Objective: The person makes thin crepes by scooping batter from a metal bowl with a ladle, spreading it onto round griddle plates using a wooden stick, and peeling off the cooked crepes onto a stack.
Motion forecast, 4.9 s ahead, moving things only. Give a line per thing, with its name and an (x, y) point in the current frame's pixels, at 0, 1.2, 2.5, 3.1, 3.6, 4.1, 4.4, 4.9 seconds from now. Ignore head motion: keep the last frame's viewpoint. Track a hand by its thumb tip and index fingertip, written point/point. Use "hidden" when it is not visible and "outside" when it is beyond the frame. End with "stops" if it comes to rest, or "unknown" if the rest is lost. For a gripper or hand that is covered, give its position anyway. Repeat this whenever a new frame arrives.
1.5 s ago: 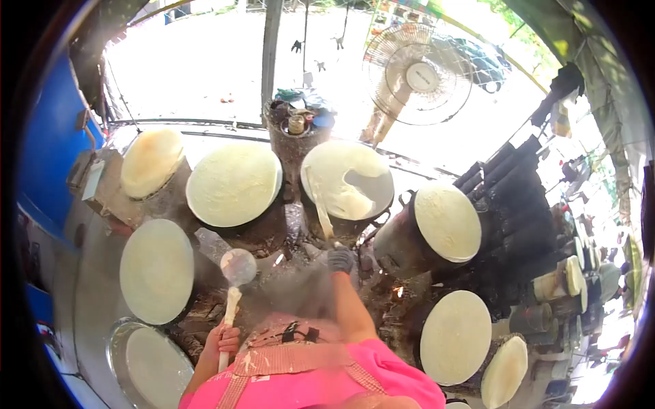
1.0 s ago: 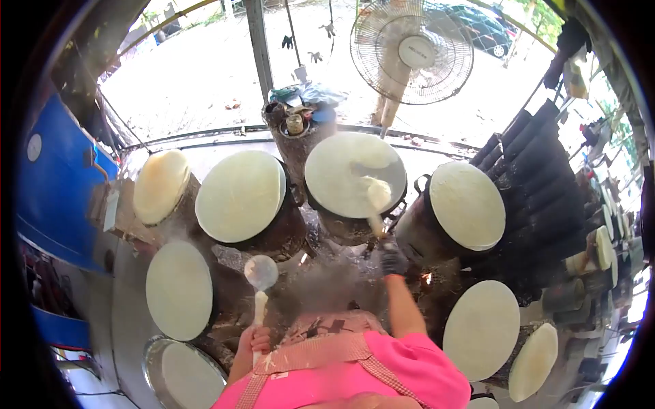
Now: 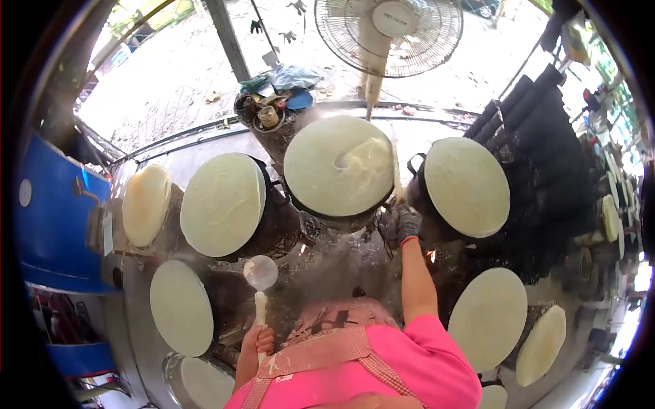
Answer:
metal ladle with pale handle: (261, 304) (313, 198) (399, 377) (372, 357) (391, 395) outside (376, 384) (401, 398)
flat wooden spreading stick: (396, 172) (342, 196) (467, 382) (422, 399) outside outside outside (567, 400)
thin round crepe: (492, 399) (492, 399) (492, 399) (492, 399) (492, 399) outside outside (559, 351)
left hand: (262, 324)/(258, 335) (327, 202)/(323, 208) (387, 378)/(398, 383) (360, 359)/(370, 363) (380, 395)/(388, 401) outside (362, 387)/(371, 390) (390, 403)/(400, 403)
right hand: (389, 212)/(385, 207) (365, 239)/(373, 238) outside outside outside outside outside (550, 394)/(548, 393)

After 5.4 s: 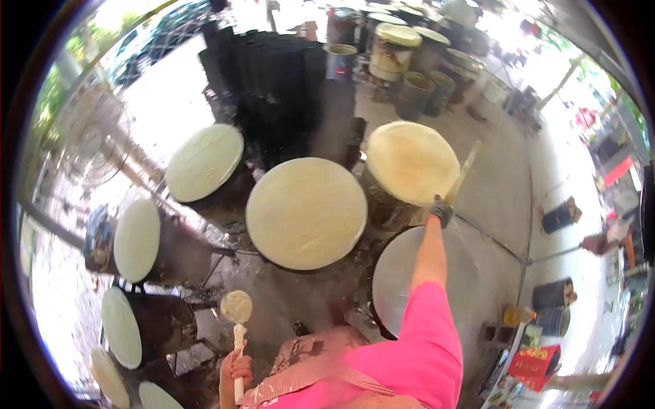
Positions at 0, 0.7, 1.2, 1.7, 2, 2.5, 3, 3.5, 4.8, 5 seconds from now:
metal ladle with pale handle: (238, 337) outside outside hidden hidden outside (395, 349) (440, 276) (352, 319) (362, 327)
flat wooden spreading stick: (463, 176) outside outside outside hidden outside (466, 350) (491, 320) (462, 287) (441, 298)
left hand: (237, 352)/(246, 344) outside outside unknown
right hand: (439, 196)/(443, 208) (226, 390)/(227, 385) outside outside unknown

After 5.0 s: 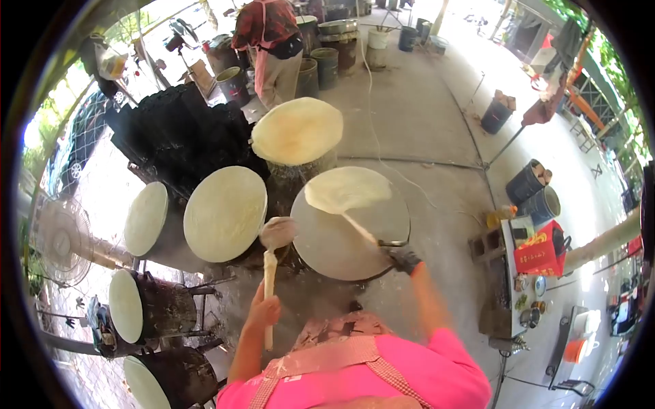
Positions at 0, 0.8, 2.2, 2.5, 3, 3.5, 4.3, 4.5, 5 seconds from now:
metal ladle with pale handle: (270, 271) (276, 322) (276, 350) (261, 356) (248, 378) (260, 382) (271, 369) (273, 366) (280, 357)
flat wooden spreading stick: (353, 223) (364, 218) (326, 220) (406, 270) (367, 297) (368, 260) (374, 273) (402, 216) (411, 221)
left hand: (275, 300)/(267, 277) (278, 339)/(282, 326) (282, 365)/(283, 355) (264, 370)/(266, 360) (248, 392)/(252, 382) (261, 401)/(265, 388) unknown
right hand: (383, 246)/(382, 247) (396, 224)/(391, 224) (381, 217)/(382, 216) (454, 280)/(451, 282) (376, 331)/(379, 330) (387, 302)/(390, 302) (398, 303)/(404, 302) (416, 248)/(422, 257) (404, 265)/(404, 267)

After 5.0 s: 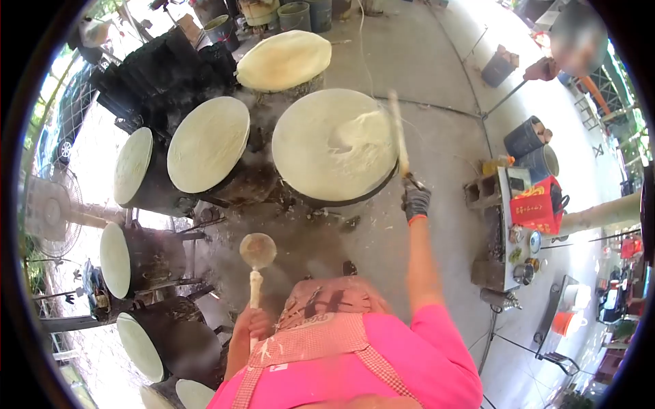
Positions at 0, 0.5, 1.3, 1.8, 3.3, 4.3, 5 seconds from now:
metal ladle with pale handle: (256, 284) (252, 275) (299, 190) (258, 236) (254, 206) (194, 370) (174, 352)
flat wooden spreading stick: (400, 138) (389, 137) (343, 197) (325, 180) (394, 122) (138, 314) (152, 341)
left hand: (258, 308)/(264, 296) (248, 290)/(247, 297) (304, 191)/(306, 197) (257, 246)/(264, 240) (258, 217)/(257, 225) (197, 369)/(192, 366) (175, 349)/(170, 347)
right hand: (392, 185)/(393, 188) (398, 168)/(405, 171) (360, 233)/(366, 227) (362, 239)/(368, 225) (410, 175)/(414, 168) (141, 292)/(137, 283) (127, 324)/(129, 327)

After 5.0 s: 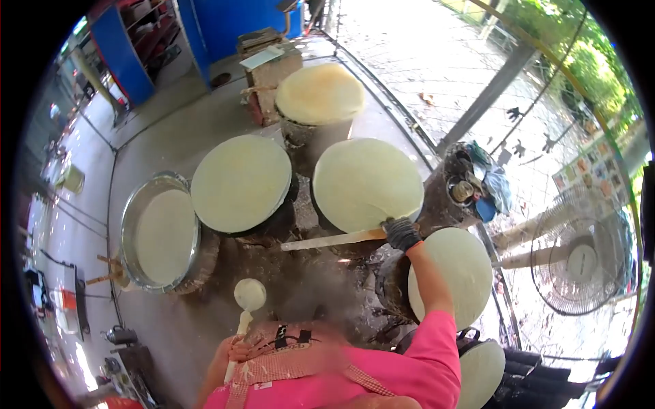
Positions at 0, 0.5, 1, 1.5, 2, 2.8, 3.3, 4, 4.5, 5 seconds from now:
metal ladle with pale handle: (244, 324) (230, 306) (197, 285) (204, 275) (259, 255) (346, 173) (315, 160) (284, 253) (333, 365) outside
flat wooden spreading stick: (336, 240) (426, 104) (359, 85) (286, 204) (380, 232) (373, 198) (374, 200) (378, 235) (387, 406) outside
thin round crepe: (368, 186) (395, 139) (432, 140) (364, 191) (374, 190) stops
left hand: (245, 330)/(251, 328) (227, 317)/(230, 316) (194, 297)/(199, 291) (197, 287)/(206, 282) (251, 261)/(252, 262) (353, 180)/(348, 177) (312, 167)/(307, 174) (269, 256)/(260, 256) (321, 358)/(324, 369) (343, 402)/outside
right hand: (390, 230)/(385, 224) (438, 152)/(444, 155) (419, 108)/(421, 110) (335, 229)/(339, 220) (381, 263)/(385, 256) (378, 247)/(385, 248) (374, 245)/(379, 244) (369, 293)/(371, 289) outside outside

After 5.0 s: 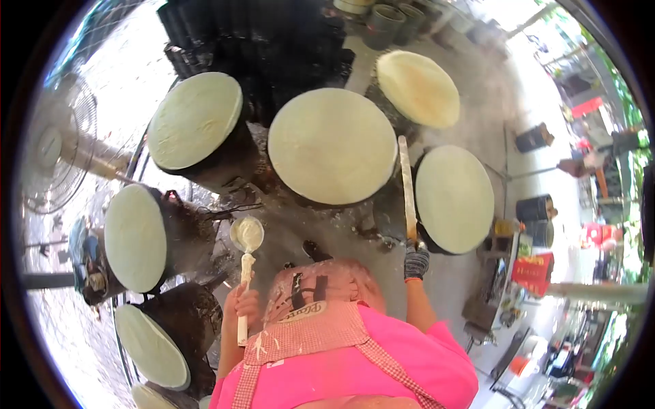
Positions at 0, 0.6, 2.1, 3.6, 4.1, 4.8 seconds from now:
metal ladle with pale handle: (247, 270) (278, 283) (288, 195) outside outside outside
flat wooden spreading stick: (408, 192) (385, 240) (341, 202) (190, 377) outside (125, 388)
thin round crepe: (152, 346) (152, 346) (152, 346) (150, 349) (132, 398) (165, 403)
left hand: (243, 284)/(255, 275) (276, 294)/(286, 284) (289, 199)/(291, 205) outside outside outside
right hand: (411, 241)/(416, 240) (419, 282)/(426, 271) (373, 243)/(369, 243) (162, 346)/(161, 347) unknown

